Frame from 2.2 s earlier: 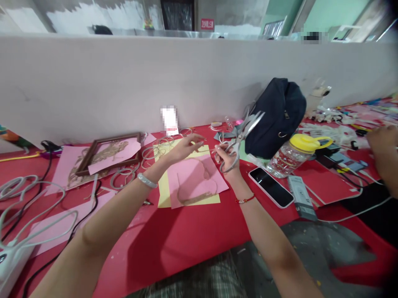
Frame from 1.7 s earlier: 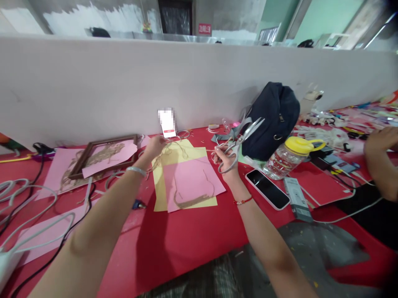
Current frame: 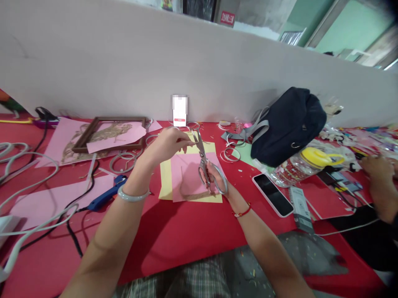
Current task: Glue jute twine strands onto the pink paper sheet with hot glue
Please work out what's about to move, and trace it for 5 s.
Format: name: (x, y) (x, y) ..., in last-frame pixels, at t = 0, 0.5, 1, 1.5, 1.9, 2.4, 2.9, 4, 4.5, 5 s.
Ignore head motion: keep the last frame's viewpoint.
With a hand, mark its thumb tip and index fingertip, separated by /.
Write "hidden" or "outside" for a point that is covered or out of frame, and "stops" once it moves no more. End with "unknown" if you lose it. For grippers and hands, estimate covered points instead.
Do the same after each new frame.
silver scissors: (205, 164) (206, 162) (222, 157) (232, 154) (234, 158) stops
long tangled jute twine: (177, 149) (176, 149) (160, 143) stops
short jute twine piece: hidden hidden (202, 161) (202, 161) (200, 160) (203, 165) (210, 158) (196, 192) (194, 191) (196, 193)
left hand: (195, 142)/(186, 152) (193, 143)/(189, 150) (150, 130)/(148, 131) (162, 139)/(165, 137) (196, 165)/(196, 163) (196, 165)/(197, 166) (187, 185)/(188, 189) (181, 197)/(194, 189) (180, 194)/(189, 188) (184, 203)/(194, 191)

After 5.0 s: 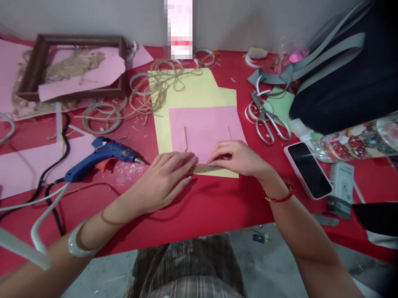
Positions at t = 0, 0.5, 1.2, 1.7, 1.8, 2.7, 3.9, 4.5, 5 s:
left hand: (187, 178)/(200, 162) (189, 182)/(197, 167) (190, 178)/(195, 165) (186, 174)/(192, 162) (192, 178)/(198, 160) (207, 189)/(212, 163) (207, 188)/(213, 164) (216, 192)/(221, 161) (217, 195)/(223, 161)
right hand: (208, 163)/(208, 167) (206, 162)/(209, 164) (212, 163)/(216, 156) (213, 163)/(213, 158) (213, 162)/(213, 158) (213, 161)/(216, 157) (222, 161)/(227, 156) (218, 135)/(225, 143) (220, 129)/(225, 141)

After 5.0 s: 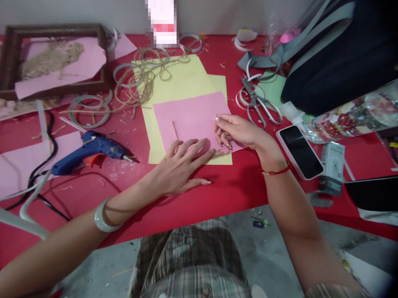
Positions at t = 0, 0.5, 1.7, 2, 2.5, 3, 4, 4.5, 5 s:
pink paper sheet with glued twine outline: (195, 127) (195, 127) (195, 127) (195, 127) (195, 127) (227, 91) (195, 74) (198, 74) (199, 78)
left hand: (211, 183)/(215, 150) (210, 187)/(217, 150) (221, 196)/(217, 156) (212, 196)/(212, 159) (212, 197)/(219, 162) (150, 123)/(153, 109) (170, 129)/(168, 133) (146, 109)/(138, 139) (145, 118)/(131, 86)
right hand: (211, 118)/(216, 129) (207, 111)/(216, 129) (210, 105)/(216, 127) (216, 103)/(222, 123) (219, 125)/(225, 121) (246, 98)/(251, 103) (232, 88)/(233, 88) (233, 89)/(235, 91) (234, 90)/(237, 93)

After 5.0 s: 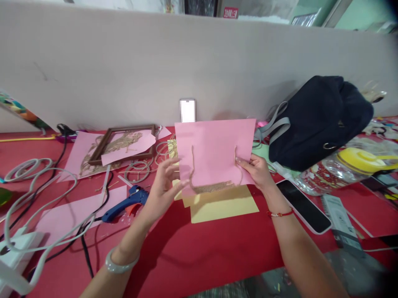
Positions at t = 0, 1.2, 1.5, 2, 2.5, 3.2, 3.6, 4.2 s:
pink paper sheet with glued twine outline: (215, 156) (224, 146) (226, 144) (212, 154) (201, 149) (197, 145) (192, 144) (200, 151)
left hand: (184, 178)/(180, 162) (171, 165)/(167, 170) (149, 157)/(146, 164) (178, 164)/(183, 178) (181, 167)/(177, 181) (182, 167)/(177, 180) (179, 167)/(174, 182) (182, 170)/(175, 185)
right hand: (235, 159)/(237, 159) (241, 156)/(243, 153) (244, 154)/(245, 151) (233, 160)/(234, 159) unknown

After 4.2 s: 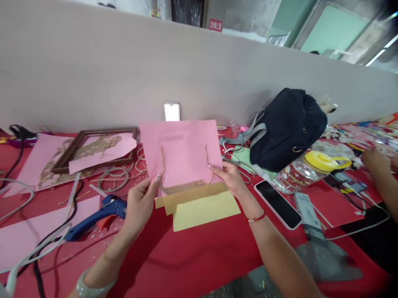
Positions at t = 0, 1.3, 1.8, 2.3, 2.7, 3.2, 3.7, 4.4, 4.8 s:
pink paper sheet with glued twine outline: (183, 156) (190, 150) (187, 153) (186, 153) (186, 153) (200, 143) (201, 151) (198, 170) (194, 172)
left hand: (163, 177)/(156, 192) (173, 186)/(165, 178) (173, 187)/(164, 165) (163, 178)/(159, 173) (160, 179)/(157, 181) (159, 178)/(159, 182) (148, 172)/(150, 179) (174, 186)/(162, 194) (173, 185)/(166, 191)
right hand: (209, 167)/(209, 166) (215, 162)/(214, 159) (212, 163)/(212, 160) (210, 165)/(210, 161) (211, 165)/(211, 161) (222, 158)/(222, 154) (219, 160)/(219, 158) (221, 175)/(217, 176) (219, 175)/(215, 177)

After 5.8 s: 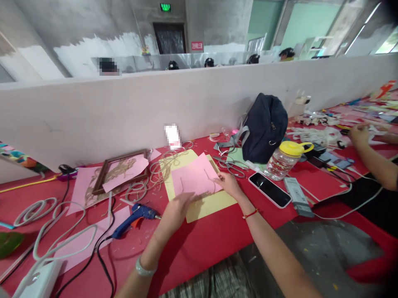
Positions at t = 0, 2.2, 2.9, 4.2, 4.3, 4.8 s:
silver scissors: (227, 166) (227, 166) (227, 166) (216, 167) (202, 178) (180, 183)
pink paper sheet with glued twine outline: (195, 178) (187, 183) stops
left hand: (192, 198)/(195, 196) (156, 185)/(156, 183) (171, 173)/(174, 175) (157, 157)/(154, 164) (158, 157)/(155, 164) (167, 171)/(165, 177)
right hand: (212, 180)/(216, 181) (220, 174)/(221, 175) (180, 177)/(170, 161) (219, 164)/(215, 174) (210, 173)/(199, 187) (193, 178)/(181, 199)

